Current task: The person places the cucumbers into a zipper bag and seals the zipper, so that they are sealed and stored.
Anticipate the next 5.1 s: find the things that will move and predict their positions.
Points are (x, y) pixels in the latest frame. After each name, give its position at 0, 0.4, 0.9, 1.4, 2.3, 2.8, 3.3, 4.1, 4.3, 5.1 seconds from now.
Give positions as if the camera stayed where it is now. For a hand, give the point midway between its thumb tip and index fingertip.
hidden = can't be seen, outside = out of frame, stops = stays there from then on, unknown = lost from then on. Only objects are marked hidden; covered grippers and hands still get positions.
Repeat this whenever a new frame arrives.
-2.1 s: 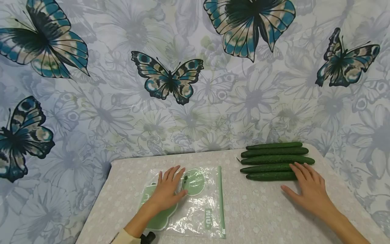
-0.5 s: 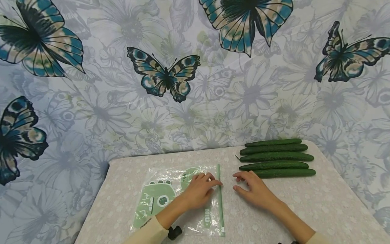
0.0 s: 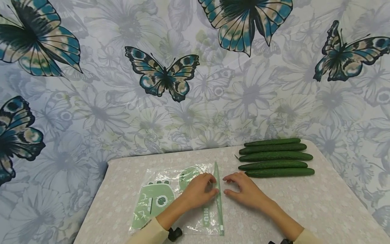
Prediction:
left hand: (212, 186) (210, 186) (204, 186) (194, 177) (205, 180) stops
right hand: (219, 185) (211, 188) (210, 191) (212, 191) (215, 191) (244, 179) (281, 172) (301, 172) (302, 172) (308, 176)

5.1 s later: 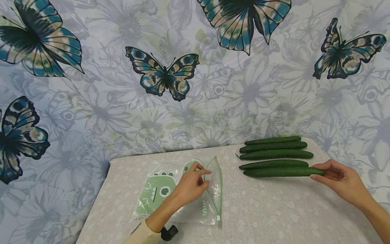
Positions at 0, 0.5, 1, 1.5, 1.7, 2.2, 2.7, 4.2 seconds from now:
clear zipper bag with green cartoon print: (180, 191) (180, 191) (180, 190) (180, 190) (179, 190) (177, 189) (175, 187) (182, 182)
dark green cucumber: (283, 172) (279, 173) (266, 172) (247, 177) (238, 180) (223, 180) (215, 180) (191, 186)
left hand: (206, 177) (205, 177) (205, 176) (206, 175) (206, 175) (205, 174) (205, 171) (212, 165)
right hand: (308, 173) (302, 172) (291, 171) (271, 174) (262, 176) (247, 178) (238, 178) (213, 182)

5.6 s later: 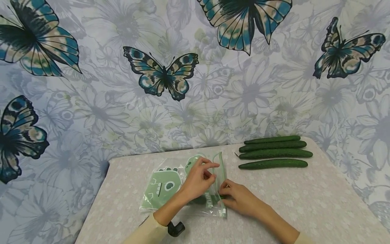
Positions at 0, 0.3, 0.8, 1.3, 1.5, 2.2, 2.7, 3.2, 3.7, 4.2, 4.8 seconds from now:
dark green cucumber: (273, 163) (273, 163) (273, 163) (273, 163) (273, 163) (273, 163) (274, 162) (277, 166) (273, 169) (259, 177) (234, 185)
left hand: (212, 170) (213, 171) (213, 171) (211, 172) (211, 172) (208, 172) (204, 172) (203, 173) (204, 172) stops
right hand: (214, 199) (216, 198) (213, 201) (222, 192) (244, 178) (291, 163) (295, 163) (302, 169) (302, 170) (286, 176) (259, 181)

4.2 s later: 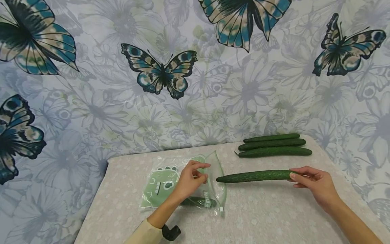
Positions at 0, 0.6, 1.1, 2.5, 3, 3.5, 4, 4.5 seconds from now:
dark green cucumber: (258, 176) (233, 184) (214, 186) (186, 191) stops
right hand: (286, 174) (259, 179) (238, 184) (208, 187) (206, 191) (233, 178) (277, 158) (297, 149)

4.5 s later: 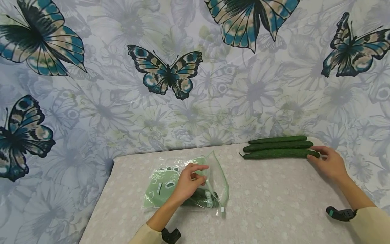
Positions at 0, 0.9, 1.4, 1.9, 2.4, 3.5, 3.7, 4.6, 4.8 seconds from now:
long dark green cucumber with stem: (282, 153) (285, 158) (284, 162) (280, 166) (276, 171) (249, 179) (240, 180) (212, 181) (207, 180)
right hand: (304, 151) (312, 161) (315, 166) (314, 167) (314, 170) (278, 172) (269, 174) (239, 178) (234, 179)

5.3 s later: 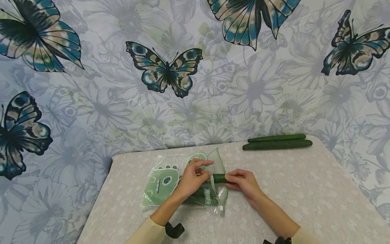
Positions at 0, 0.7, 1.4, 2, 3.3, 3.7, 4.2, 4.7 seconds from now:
long dark green cucumber with stem: (194, 179) (185, 180) (183, 181) stops
right hand: (220, 176) (211, 179) (211, 180) (222, 178) (306, 140) (304, 141) (307, 148) (306, 150)

